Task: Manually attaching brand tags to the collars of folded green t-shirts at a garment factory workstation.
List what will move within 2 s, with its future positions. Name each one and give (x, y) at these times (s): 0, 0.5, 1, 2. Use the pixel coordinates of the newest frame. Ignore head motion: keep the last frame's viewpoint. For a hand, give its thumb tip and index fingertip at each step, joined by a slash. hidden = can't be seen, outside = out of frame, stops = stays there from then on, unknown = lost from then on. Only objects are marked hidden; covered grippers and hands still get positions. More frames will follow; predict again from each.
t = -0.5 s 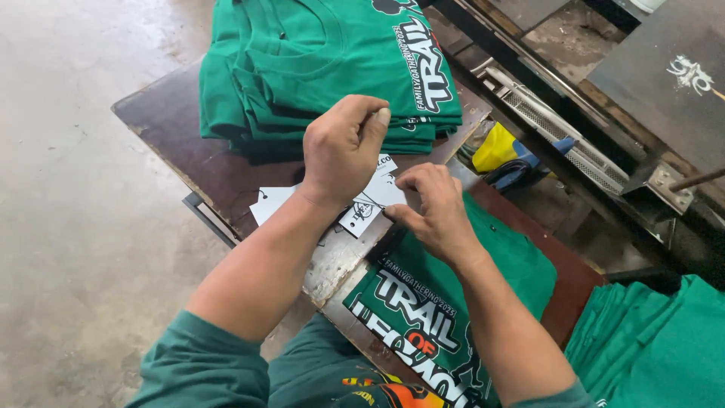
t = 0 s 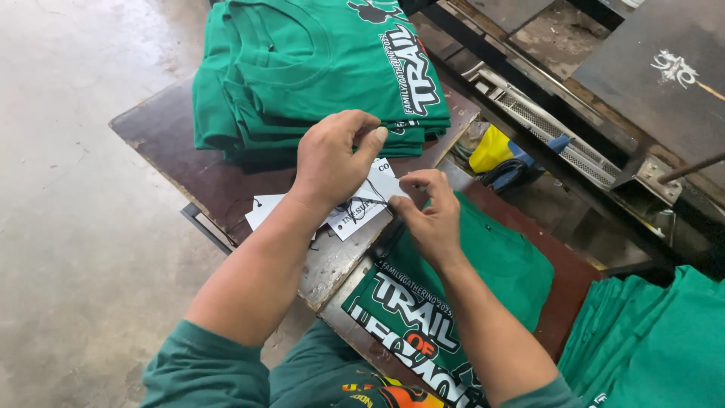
white brand tag with black string: (382, 188) (383, 188) (427, 191) (466, 275)
left hand: (382, 130)/(376, 124) (378, 128)/(377, 126) (403, 164)/(411, 165) (487, 313)/(482, 272)
right hand: (388, 195)/(402, 179) (396, 195)/(396, 186) (465, 191)/(442, 160) (503, 307)/(501, 303)

